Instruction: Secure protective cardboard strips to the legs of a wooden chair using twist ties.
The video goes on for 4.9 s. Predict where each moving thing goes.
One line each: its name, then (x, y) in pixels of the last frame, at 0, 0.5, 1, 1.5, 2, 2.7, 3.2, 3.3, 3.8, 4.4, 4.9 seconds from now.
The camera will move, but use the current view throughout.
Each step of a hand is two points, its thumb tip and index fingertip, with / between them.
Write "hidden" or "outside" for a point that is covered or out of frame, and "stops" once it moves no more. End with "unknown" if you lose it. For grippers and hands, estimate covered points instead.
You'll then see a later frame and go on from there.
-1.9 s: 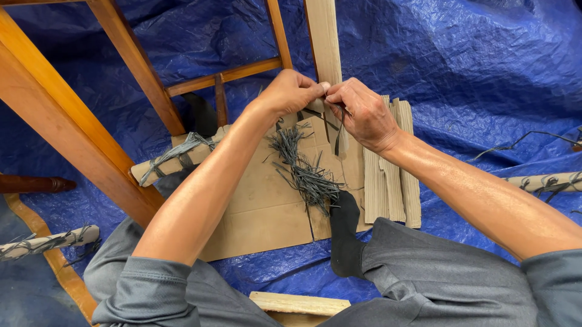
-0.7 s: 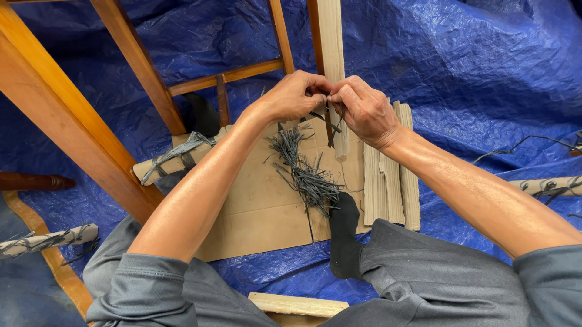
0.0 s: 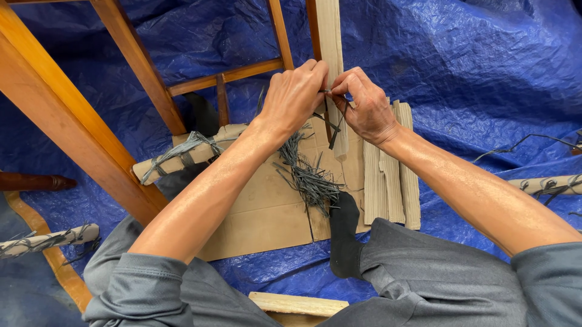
grey twist tie: (329, 94) (329, 93) (329, 92) (333, 93) (334, 89) (354, 84) (336, 87) (336, 87) (334, 87) (329, 67) (330, 88)
left hand: (325, 96)/(317, 83) (322, 96)/(315, 88) (322, 96)/(307, 81) (332, 101)/(318, 88) (311, 92)/(303, 90) (330, 88)/(341, 62) (311, 95)/(311, 91) (306, 95)/(307, 89) (314, 104)/(312, 103) (338, 69)/(322, 69) (332, 59)/(328, 61)
right hand: (333, 97)/(338, 91) (330, 94)/(339, 91) (329, 96)/(337, 92) (334, 95)/(341, 90) (351, 88)/(357, 90) (354, 83)/(361, 86) (354, 84)/(359, 87) (354, 83)/(360, 87) (342, 69)/(350, 73) (334, 73)/(337, 80) (337, 79)/(337, 87)

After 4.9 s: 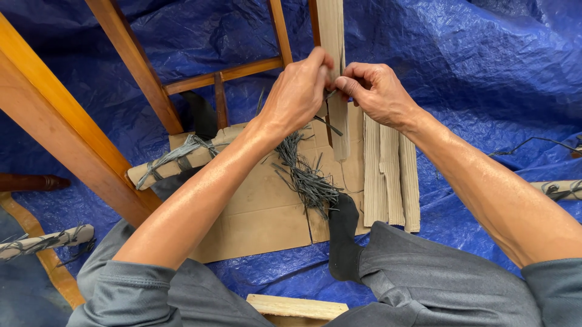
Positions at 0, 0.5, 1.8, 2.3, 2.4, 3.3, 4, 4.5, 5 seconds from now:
bundle of grey twist ties: (305, 174) (305, 174) (305, 174) (305, 174) (305, 174) (305, 174) (305, 174) (293, 173) (287, 199)
left hand: (332, 62)/(328, 63) (333, 89)/(332, 81) (331, 83)/(332, 74) (320, 87)/(316, 82) (314, 89)/(312, 86) (298, 142)/(298, 137) (308, 189)/(312, 179) (293, 173)/(288, 165) (303, 194)/(300, 189)
right hand: (336, 81)/(336, 89) (341, 87)/(341, 85) (345, 83)/(346, 79) (352, 90)/(356, 88) (355, 94)/(361, 93) (383, 128)/(389, 124) (348, 185)/(346, 182) (339, 177)/(333, 171) (305, 198)/(297, 188)

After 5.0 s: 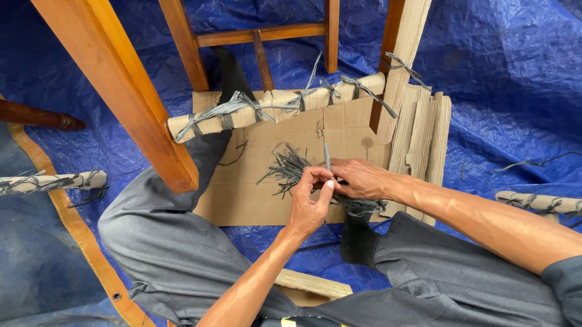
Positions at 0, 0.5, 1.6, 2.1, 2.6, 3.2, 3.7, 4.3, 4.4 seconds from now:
grey twist tie: hidden hidden hidden hidden hidden (263, 165) (231, 192) (309, 127) (316, 115)
bundle of grey twist ties: (323, 183) (336, 180) (327, 167) (317, 173) (317, 173) (326, 179) (363, 198) stops
left hand: (331, 181)/(329, 175) (341, 192)/(340, 189) (305, 203)/(302, 185) (299, 168)/(302, 168) (291, 151)/(291, 155) (240, 160)/(244, 165) (234, 192)/(231, 194) (321, 188)/(307, 150) (328, 194)/(316, 182)
right hand: (329, 185)/(322, 174) (334, 185)/(323, 167) (328, 155)/(327, 151) (329, 161)/(325, 155) (325, 164)/(323, 157) (333, 173)/(330, 167) (316, 178)/(302, 148) (304, 154)/(300, 172) (305, 151)/(304, 173)

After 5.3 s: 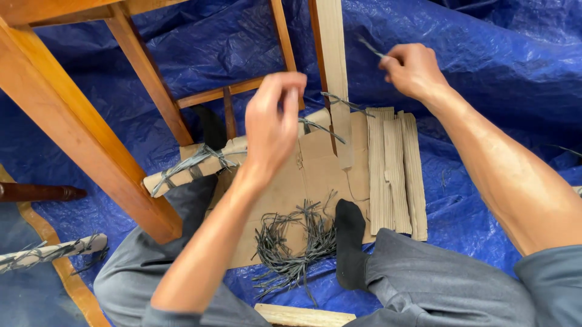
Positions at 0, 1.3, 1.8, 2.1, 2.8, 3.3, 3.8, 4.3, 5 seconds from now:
grey twist tie: (376, 52) (331, 66) (337, 69) (342, 69) (344, 60) (338, 60) (337, 57) (337, 57) (351, 30)
left hand: (294, 89)/(302, 82) (337, 69)/(322, 65) (322, 38)/(330, 36) (334, 39)/(331, 73) (316, 44)/(309, 62) (281, 31)/(301, 39) (281, 24)/(298, 38) (288, 38)/(300, 53) (355, 36)/(347, 6)
right hand: (386, 58)/(384, 64) (337, 44)/(334, 39) (339, 57)/(333, 52) (340, 55)/(339, 48) (360, 51)/(368, 53) (360, 57)/(367, 61) (357, 47)/(358, 44) (348, 43)/(348, 45) (343, 43)/(343, 43)

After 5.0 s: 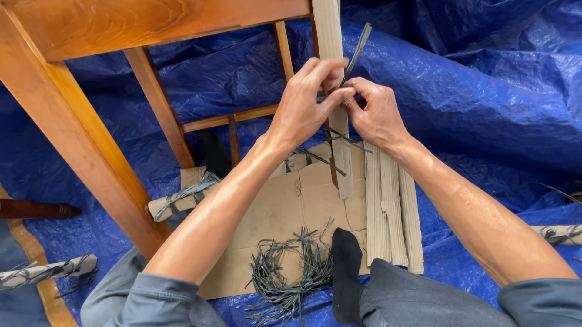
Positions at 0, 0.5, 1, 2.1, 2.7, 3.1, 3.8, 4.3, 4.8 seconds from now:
grey twist tie: (347, 74) (343, 90) (342, 93) (336, 95) (335, 92) (342, 94) (363, 83) stops
left hand: (352, 89)/(345, 64) (333, 104)/(334, 91) (332, 94)/(328, 91) (335, 103)/(331, 100) (333, 100)/(329, 97) (329, 105)/(324, 102) (296, 235)/(295, 230) (263, 239)/(258, 232) (290, 237)/(286, 231)
right hand: (340, 92)/(341, 91) (344, 83)/(346, 84) (340, 96)/(341, 91) (338, 90)/(343, 101) (335, 91)/(333, 92) (348, 79)/(355, 85) (378, 161)/(382, 158) (364, 199)/(370, 197) (363, 203)/(372, 202)

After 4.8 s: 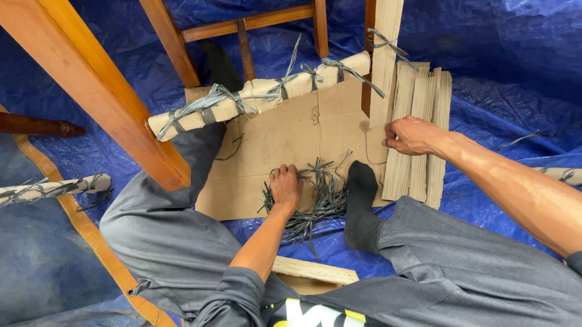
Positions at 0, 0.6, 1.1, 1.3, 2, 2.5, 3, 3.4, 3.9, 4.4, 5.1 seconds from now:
grey twist tie: hidden hidden hidden hidden (295, 175) (294, 176) (289, 173) (260, 161) (284, 154) (323, 79) (410, 20)
bundle of grey twist ties: (311, 203) (311, 203) (311, 203) (311, 203) (309, 194) (309, 198) (308, 199) (307, 199) (311, 223) stops
left hand: (301, 177)/(296, 171) (282, 164)/(284, 162) (293, 173)/(291, 169) (292, 177)/(289, 176) (300, 175)/(299, 179) (300, 175)/(300, 178) (297, 172)/(298, 175) (263, 159)/(268, 161) (287, 157)/(289, 159) (249, 76)/(259, 68) (387, 65)/(389, 9)
right hand: (384, 143)/(393, 142) (374, 151)/(386, 149) (324, 184)/(331, 170) (300, 198)/(308, 188) (309, 191)/(306, 175) (308, 207)/(306, 190) (315, 199)/(315, 195) (323, 198)/(323, 194) (294, 149)/(290, 156) (387, 90)/(381, 106) (422, 27)/(408, 46)

